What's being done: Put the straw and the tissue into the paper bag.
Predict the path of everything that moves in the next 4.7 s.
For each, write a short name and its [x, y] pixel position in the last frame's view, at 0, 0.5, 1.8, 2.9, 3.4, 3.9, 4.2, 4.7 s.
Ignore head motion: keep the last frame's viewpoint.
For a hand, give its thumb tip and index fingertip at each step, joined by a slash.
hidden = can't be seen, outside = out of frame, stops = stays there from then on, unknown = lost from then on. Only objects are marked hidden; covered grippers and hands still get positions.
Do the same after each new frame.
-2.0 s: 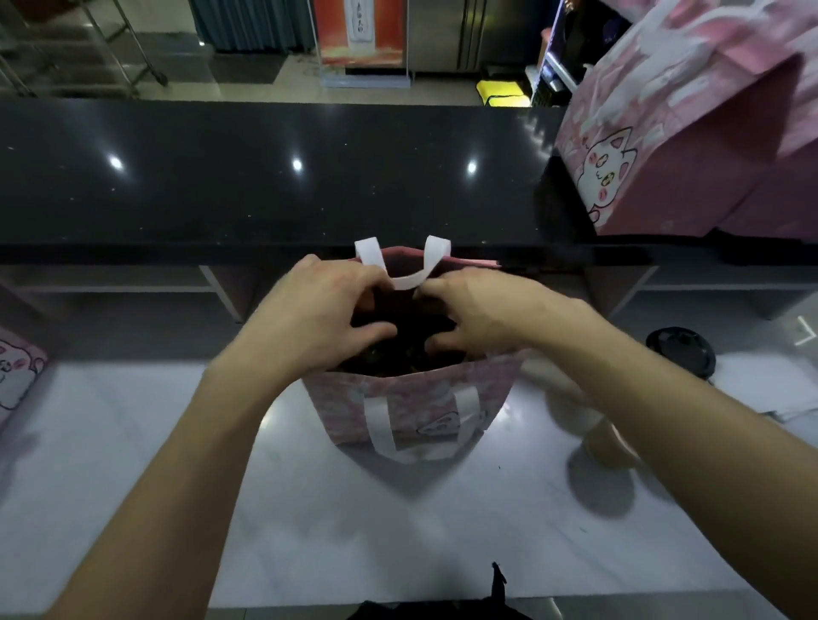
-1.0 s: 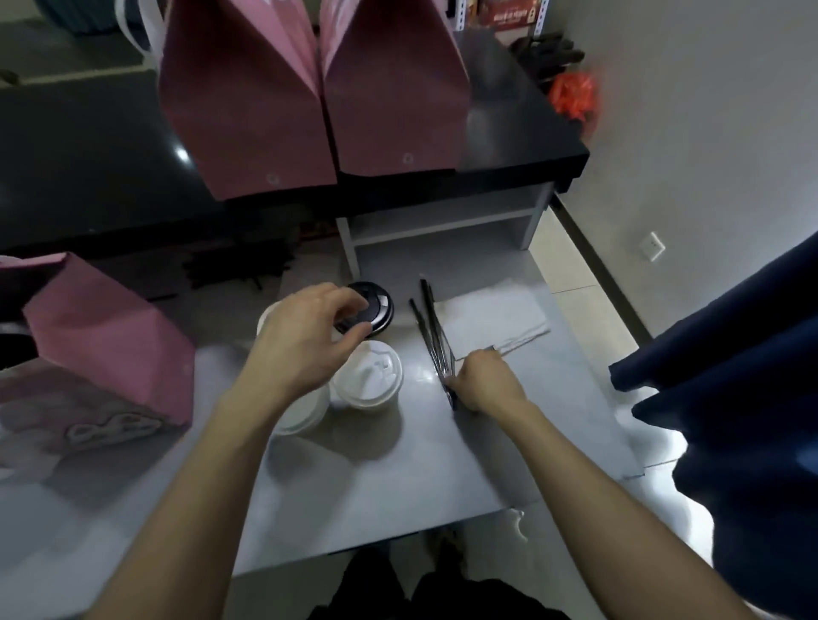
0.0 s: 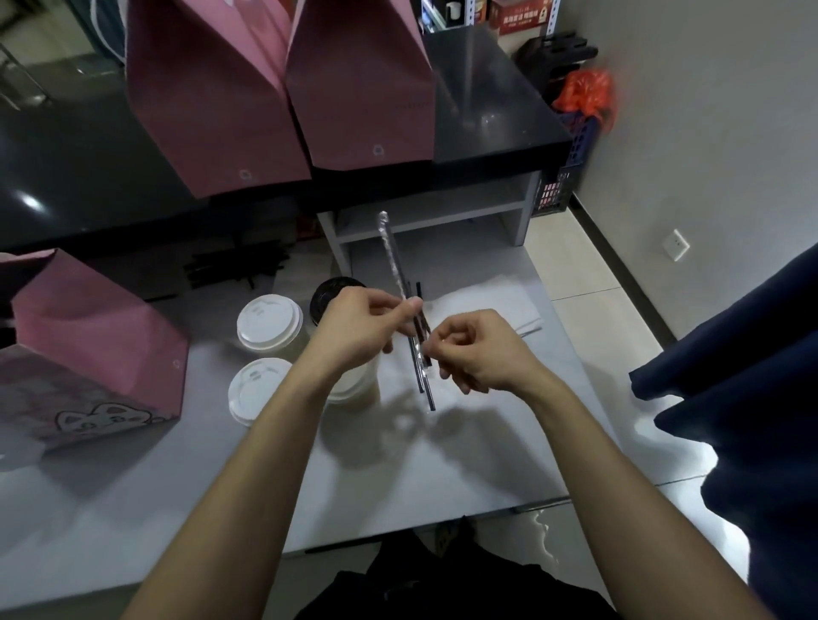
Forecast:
pair of black wrapped straws: [404, 294] [370, 271] [381, 267] [420, 228] [403, 214] [429, 233] [421, 224] [414, 228]
white tissues: [492, 304] [492, 304] [492, 304] [482, 274] [427, 274] [466, 265] [440, 289] [458, 257]
left hand: [416, 297]/[412, 319] [380, 286]/[384, 296] [388, 278]/[402, 284] [444, 280]/[437, 234] [425, 262]/[414, 252] [432, 279]/[434, 271] [430, 272]/[430, 259] [411, 252]/[422, 257]
right hand: [426, 348]/[434, 357] [440, 394]/[446, 404] [425, 341]/[440, 340] [510, 276]/[501, 281] [488, 327]/[493, 321] [505, 253]/[498, 258] [481, 244]/[451, 271] [465, 243]/[464, 253]

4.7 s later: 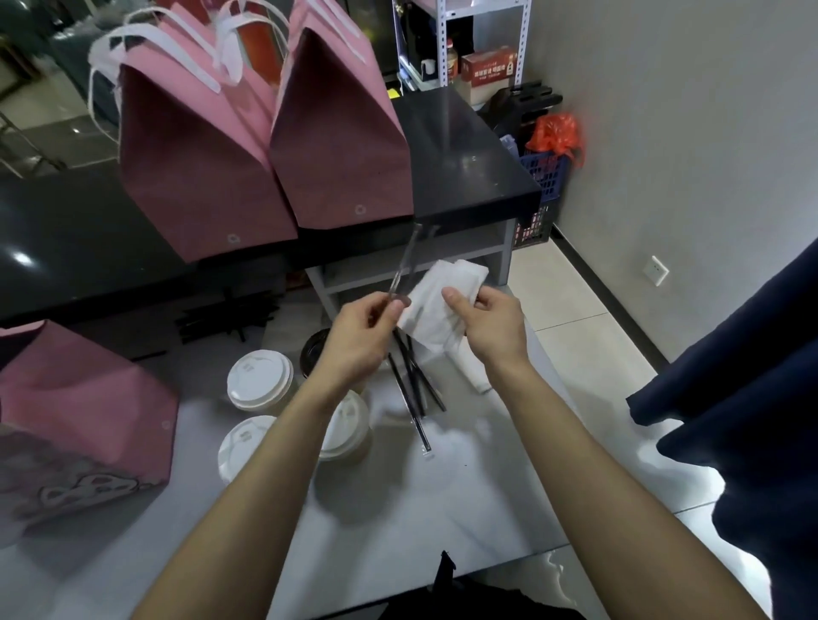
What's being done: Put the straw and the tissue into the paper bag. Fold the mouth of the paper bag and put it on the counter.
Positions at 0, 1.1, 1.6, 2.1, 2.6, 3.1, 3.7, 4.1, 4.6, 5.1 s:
pink cat-print paper bag: [79, 428] [79, 428] [97, 443] [70, 439] [113, 420] [122, 422] stops
pair of black wrapped straws: [399, 279] outside outside hidden hidden hidden hidden hidden hidden hidden
white tissues: [442, 304] outside outside hidden hidden hidden hidden hidden hidden hidden
left hand: [397, 303]/[408, 307] outside outside outside outside outside outside outside outside outside
right hand: [448, 292]/[448, 300] outside outside outside outside/[51, 391] [18, 415]/[70, 350] [51, 406]/[41, 364] [54, 401]/[51, 361] [53, 403]/[34, 365] [56, 405]/[38, 366]

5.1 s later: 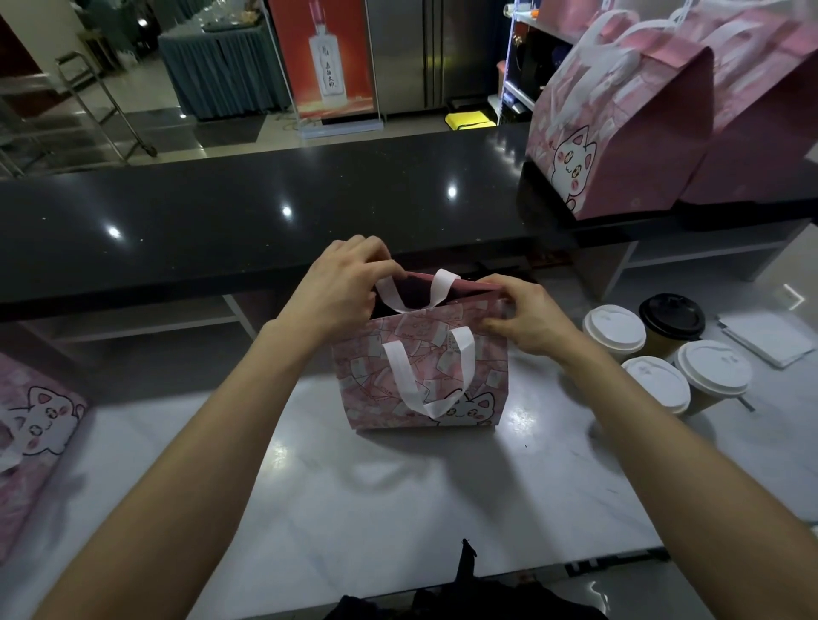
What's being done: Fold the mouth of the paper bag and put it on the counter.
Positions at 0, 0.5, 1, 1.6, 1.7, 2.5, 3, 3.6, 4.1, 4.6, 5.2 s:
left hand: [372, 287]/[400, 272] [395, 315]/[407, 275] [363, 355]/[338, 259] [354, 316]/[339, 299] [348, 319]/[342, 308] [360, 314]/[361, 310] [354, 331]/[359, 318] [416, 327]/[408, 315] [411, 315]/[408, 313] [371, 325]/[373, 303] [358, 316]/[366, 309]
right hand: [473, 326]/[467, 290] [470, 320]/[472, 298] [473, 323]/[472, 298] [488, 318]/[490, 289] [493, 318]/[488, 296] [484, 306]/[490, 306] [492, 310]/[500, 312] [436, 320]/[442, 316] [439, 312]/[441, 319] [476, 326]/[477, 291] [496, 315]/[486, 316]

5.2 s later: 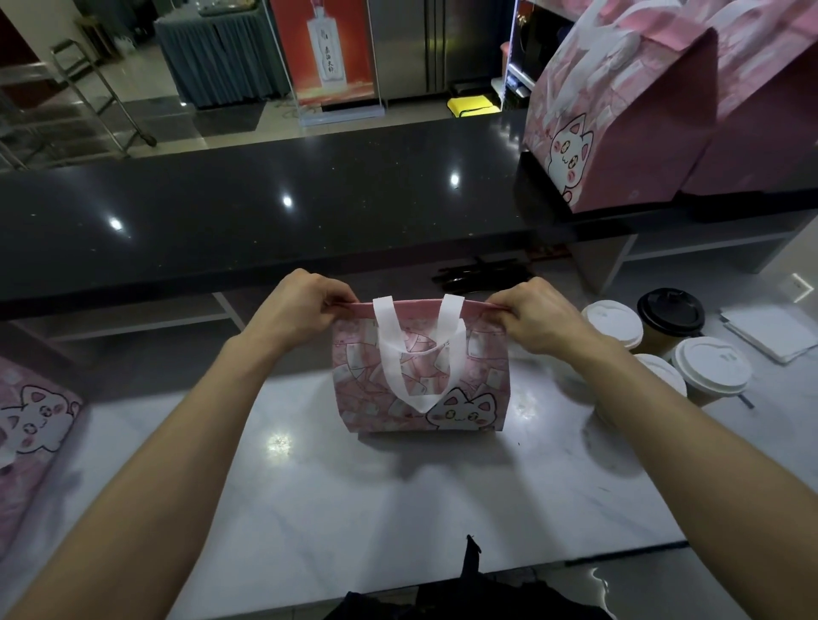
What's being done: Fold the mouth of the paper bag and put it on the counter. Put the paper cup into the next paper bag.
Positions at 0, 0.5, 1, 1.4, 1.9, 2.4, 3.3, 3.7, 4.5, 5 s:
pink cat-print paper bag: [421, 366] [419, 374] [405, 383] [407, 373] [439, 255] [468, 177] [496, 136] [505, 133] stops
left hand: [347, 315]/[356, 307] [361, 304]/[353, 260] [385, 504]/[348, 420] [415, 494]/[363, 388] [436, 400]/[371, 266] [494, 264]/[443, 154] [525, 197]/[468, 126] [421, 278]/[409, 239] outside outside
right hand: [488, 312]/[478, 313] [473, 372]/[486, 359] [456, 494]/[477, 389] [428, 496]/[460, 367] [457, 411]/[508, 247] [505, 253]/[527, 132] [523, 364]/[526, 323] [500, 356]/[499, 316] [49, 457]/[66, 412] outside

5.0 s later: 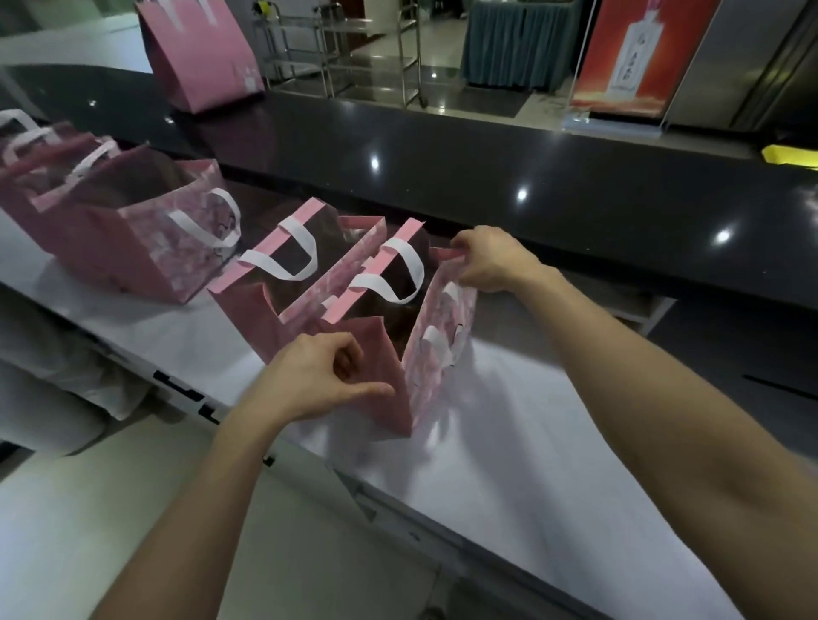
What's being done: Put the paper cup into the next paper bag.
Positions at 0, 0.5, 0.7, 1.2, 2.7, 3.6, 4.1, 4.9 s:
pink cat-print paper bag: [403, 320] [512, 347] [593, 359] [817, 431] outside outside outside outside
left hand: [395, 391]/[359, 372] [447, 324]/[458, 303] [553, 329]/[569, 309] outside outside outside outside outside
right hand: [456, 276]/[454, 249] [586, 357]/[605, 320] [737, 435]/[766, 392] outside outside outside outside outside

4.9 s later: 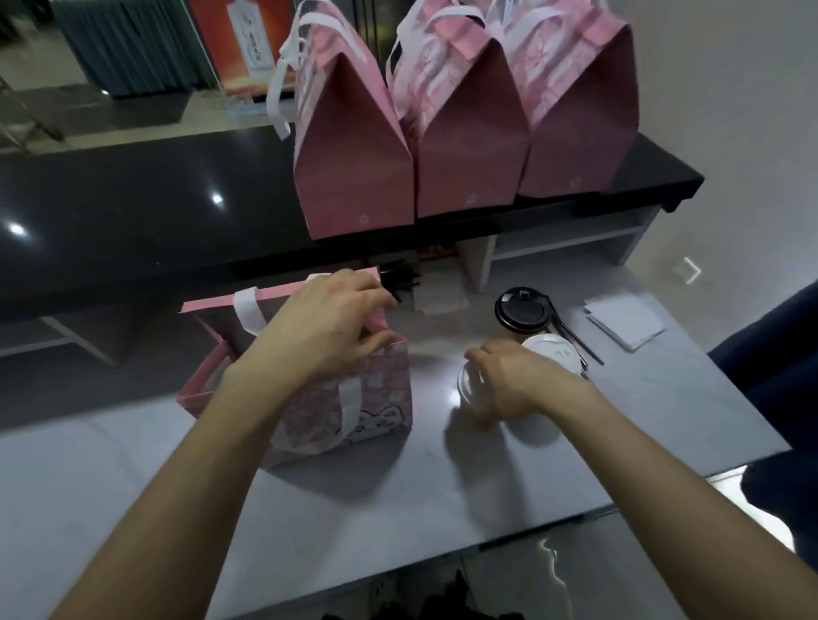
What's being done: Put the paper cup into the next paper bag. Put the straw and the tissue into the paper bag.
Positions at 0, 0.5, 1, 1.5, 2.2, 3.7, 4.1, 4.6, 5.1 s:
pink cat-print paper bag: [313, 377] [314, 379] [315, 374] [318, 369] [315, 367] [355, 362] stops
brown paper cup with white lid: [483, 387] [402, 240] [286, 292] [319, 324] [339, 360] hidden hidden hidden hidden
black wrapped straw: hidden hidden hidden hidden hidden [569, 293] [567, 290] [554, 283] [580, 277]
black wrapped straw: hidden hidden hidden hidden hidden [594, 315] [594, 315] [589, 302] [611, 299]
left hand: [402, 331]/[396, 297] [263, 336]/[273, 335] [280, 377]/[257, 264] [281, 396]/[265, 261] [284, 395]/[275, 266] [556, 295]/[550, 290] [566, 272]/[565, 282] [555, 274]/[547, 282] [588, 284]/[579, 285]
right hand: [473, 400]/[476, 363] [389, 219]/[416, 178] [280, 281]/[290, 234] [335, 349]/[311, 294] [350, 357]/[320, 325] [585, 327]/[591, 330] [576, 317]/[578, 328] [599, 331]/[600, 334] [597, 321]/[607, 321]

